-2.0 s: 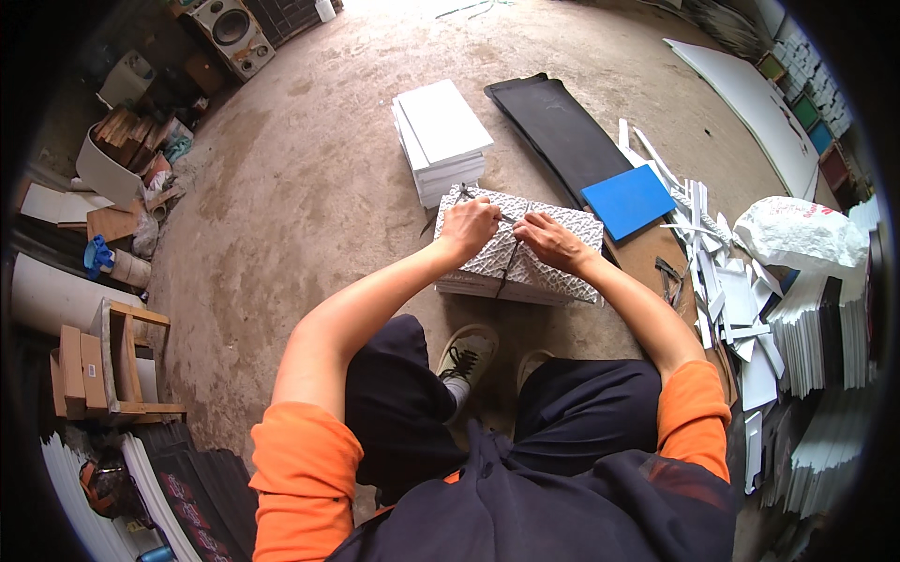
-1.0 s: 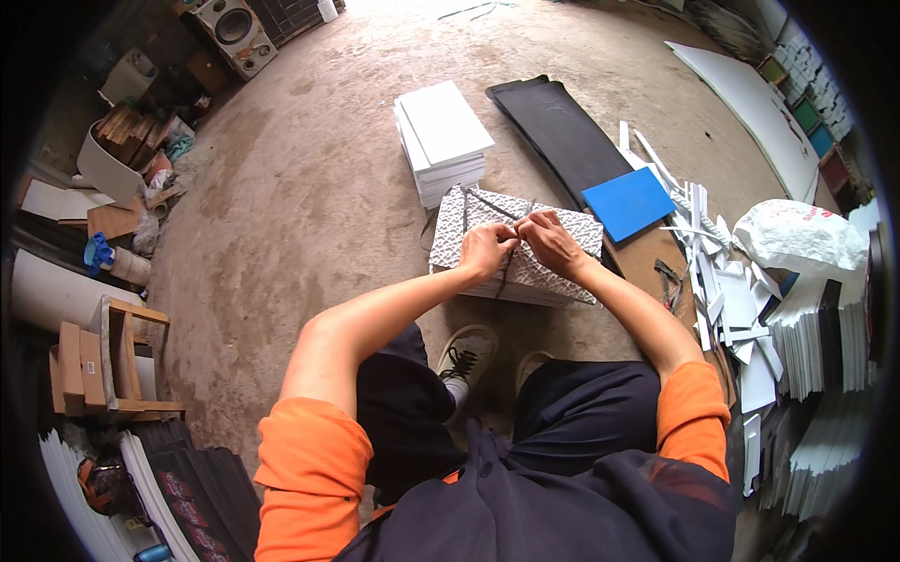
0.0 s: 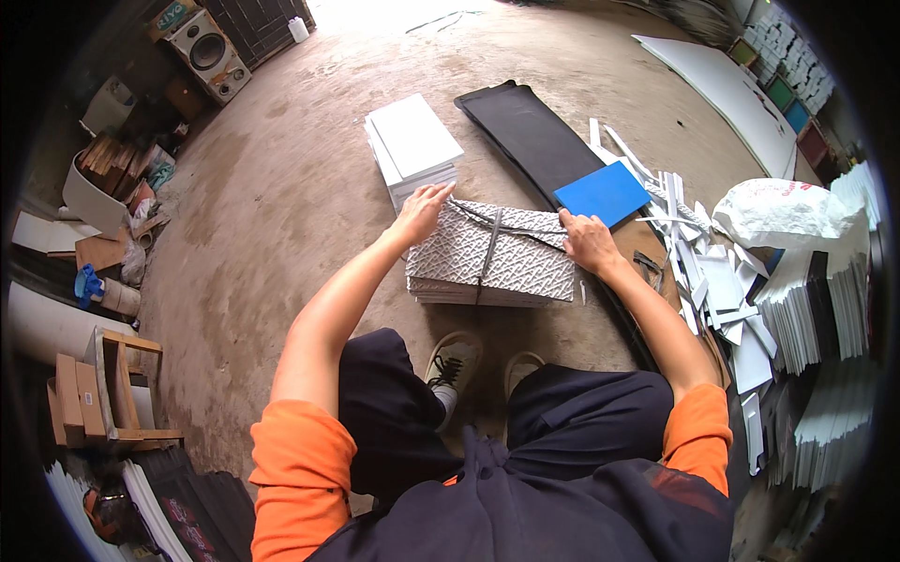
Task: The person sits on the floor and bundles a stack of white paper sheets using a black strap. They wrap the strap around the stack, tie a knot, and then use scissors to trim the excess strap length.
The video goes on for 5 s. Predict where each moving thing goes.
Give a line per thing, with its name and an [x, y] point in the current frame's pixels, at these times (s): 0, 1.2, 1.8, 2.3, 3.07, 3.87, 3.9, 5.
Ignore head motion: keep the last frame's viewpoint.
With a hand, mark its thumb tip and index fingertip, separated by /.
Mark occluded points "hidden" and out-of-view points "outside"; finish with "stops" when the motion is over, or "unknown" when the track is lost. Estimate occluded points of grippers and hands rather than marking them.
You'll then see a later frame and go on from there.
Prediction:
black tying strap: [496, 228] [503, 227] [488, 223] [488, 224] [504, 232] [518, 228] [522, 227] [487, 220]
left hand: [440, 206]/[452, 189] [455, 229]/[445, 215] [459, 210]/[456, 201] [446, 202]/[435, 207] [459, 221]/[458, 217] [506, 215]/[511, 216] [507, 219]/[513, 220] [474, 211]/[477, 221]
right hand: [568, 240]/[564, 218] [578, 213]/[574, 221] [485, 228]/[487, 207] [492, 231]/[491, 217] [517, 214]/[520, 210] [552, 232]/[554, 226] [549, 229]/[551, 222] [495, 205]/[484, 177]

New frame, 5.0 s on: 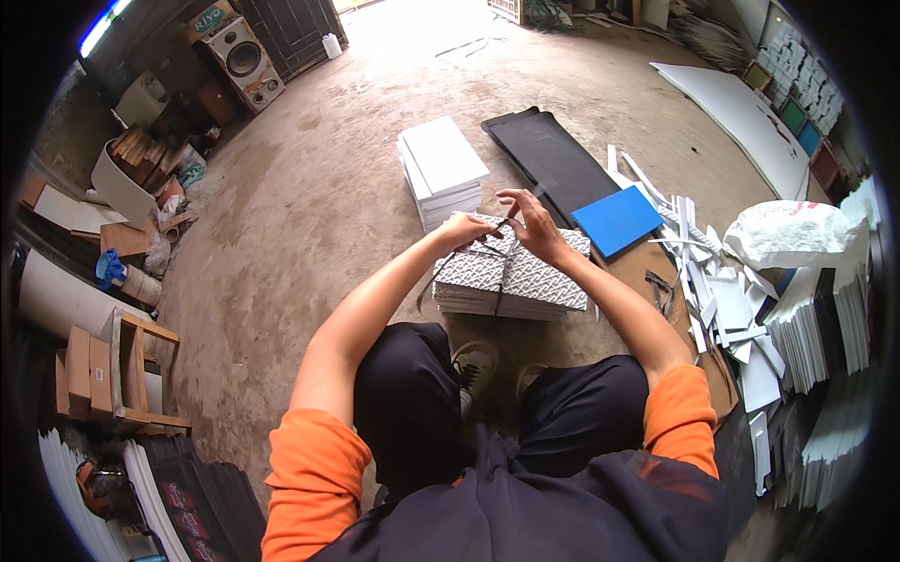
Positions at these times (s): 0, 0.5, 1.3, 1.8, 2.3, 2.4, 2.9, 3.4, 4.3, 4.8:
left hand: [493, 223]/[496, 233] [504, 214]/[496, 216] [467, 223]/[465, 220] [449, 228]/[445, 226] [486, 239]/[477, 227] [489, 243]/[476, 240] [495, 223]/[498, 236] [496, 269]/[492, 264] [508, 247]/[511, 257] [490, 243]/[500, 252]
right hand: [513, 217]/[503, 191] [519, 213]/[511, 197] [588, 237]/[593, 256] [577, 253]/[583, 271] [549, 264]/[563, 271] [547, 246]/[553, 261] [526, 236]/[529, 259] [535, 236]/[545, 259] [530, 180]/[518, 199] [508, 240]/[498, 210]

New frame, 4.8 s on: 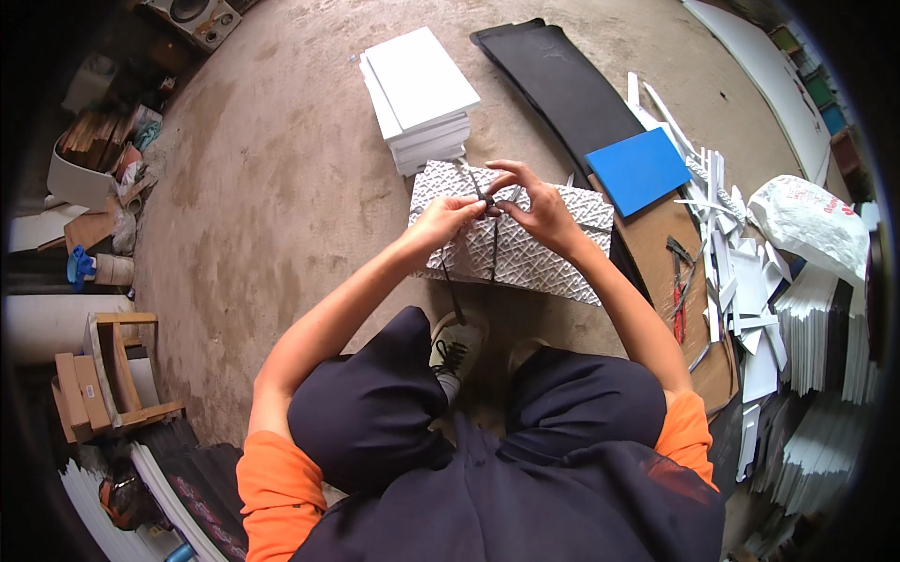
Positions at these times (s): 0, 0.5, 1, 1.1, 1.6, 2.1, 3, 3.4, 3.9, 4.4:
black tying strap: [492, 207] [497, 200] [495, 200] [493, 202] [495, 205] [495, 211] [501, 218] [500, 215] [508, 225] [508, 225]
left hand: [481, 205]/[494, 215] [489, 200]/[485, 196] [487, 207]/[491, 202] [486, 208]/[490, 204] [488, 212]/[481, 212] [482, 205]/[458, 214] [439, 217]/[434, 215] [445, 200]/[440, 195] [628, 253]/[606, 230] [650, 304]/[643, 295]
right hand: [505, 204]/[494, 164] [502, 196]/[510, 162] [509, 203]/[512, 166] [507, 211]/[511, 175] [506, 210]/[500, 180] [511, 214]/[518, 198] [549, 226]/[550, 215] [547, 216]/[554, 203] [747, 306]/[752, 300] [671, 337]/[678, 330]

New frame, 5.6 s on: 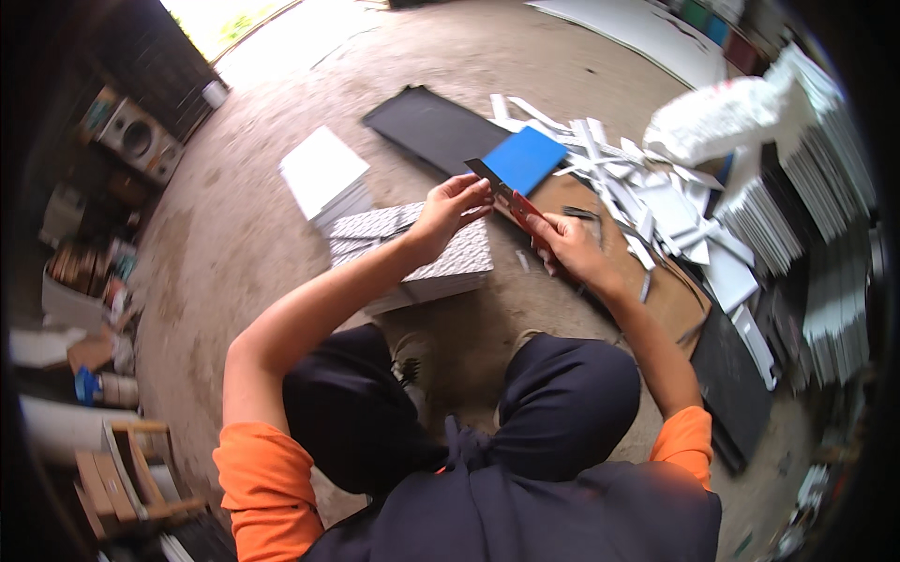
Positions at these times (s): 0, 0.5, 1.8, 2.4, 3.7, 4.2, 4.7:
red utility knife: [517, 207] [418, 216] [384, 267] [400, 257] [627, 248] [608, 244] [618, 259]
left hand: [482, 185]/[487, 182] [383, 228]/[367, 219] [367, 238]/[365, 247] [370, 219]/[368, 232] [606, 187]/[606, 190] [582, 215]/[577, 216] [582, 251]/[581, 247]
right hand: [535, 220]/[535, 240] [433, 218]/[447, 226] [390, 276]/[401, 280] [411, 267]/[415, 262] [628, 245]/[622, 218] [608, 266]/[617, 255] [616, 279]/[629, 271]

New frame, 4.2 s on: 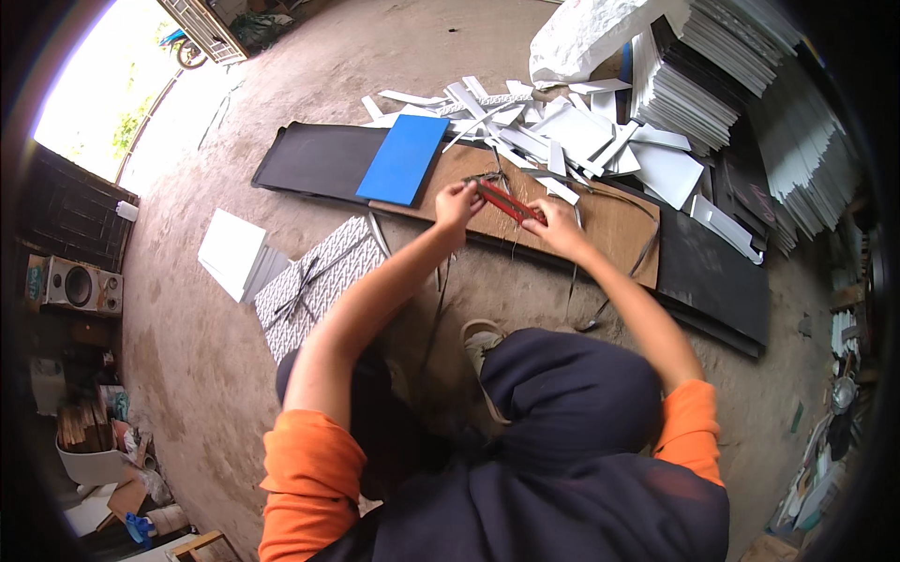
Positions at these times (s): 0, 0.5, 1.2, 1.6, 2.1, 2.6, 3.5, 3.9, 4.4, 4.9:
red utility knife: [509, 204] [535, 212] [536, 202] stops
bunch of black strap scraps: [488, 177] [488, 177] [488, 177] [488, 177] [480, 181] [538, 112] [512, 129] stops
black strap offcuts: [442, 278] [442, 278] [443, 281] [438, 269] [455, 182] [523, 102] hidden hidden hidden hidden
left hand: [474, 185]/[471, 187] [497, 216]/[497, 212] [449, 295]/[431, 292] [439, 284]/[430, 283] [460, 191]/[457, 202] [526, 103]/[518, 97] [293, 307]/[287, 293] [290, 300]/[260, 301] [305, 301]/[274, 299] [300, 312]/[289, 302]
right hand: [522, 224]/[528, 208] [545, 228]/[555, 214] [447, 276]/[455, 264] [446, 270]/[450, 267] [494, 203]/[506, 198] [553, 125]/[566, 119] [333, 263]/[323, 256] [364, 226]/[381, 191] [349, 238]/[347, 203] [318, 295]/[293, 284]

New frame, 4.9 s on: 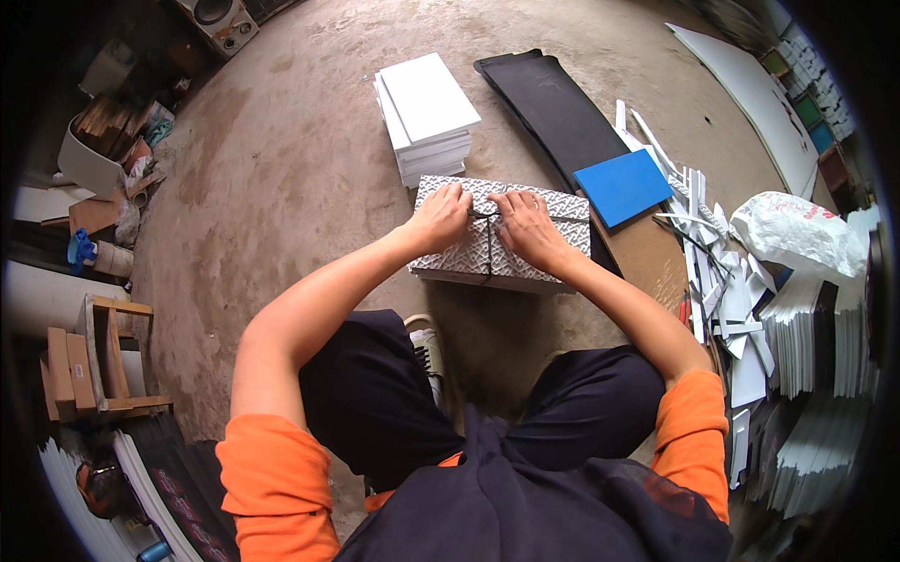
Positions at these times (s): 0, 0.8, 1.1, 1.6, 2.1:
stack of patterned white sheets: [501, 233] [513, 208] [508, 74] hidden hidden
black tying strap: [487, 216] [506, 187] [465, 20] hidden hidden
left hand: [467, 219]/[465, 200] [494, 199]/[478, 194] [444, 70]/[420, 59] unknown
right hand: [503, 225]/[495, 196] [512, 206]/[509, 191] [487, 57]/[484, 46] unknown

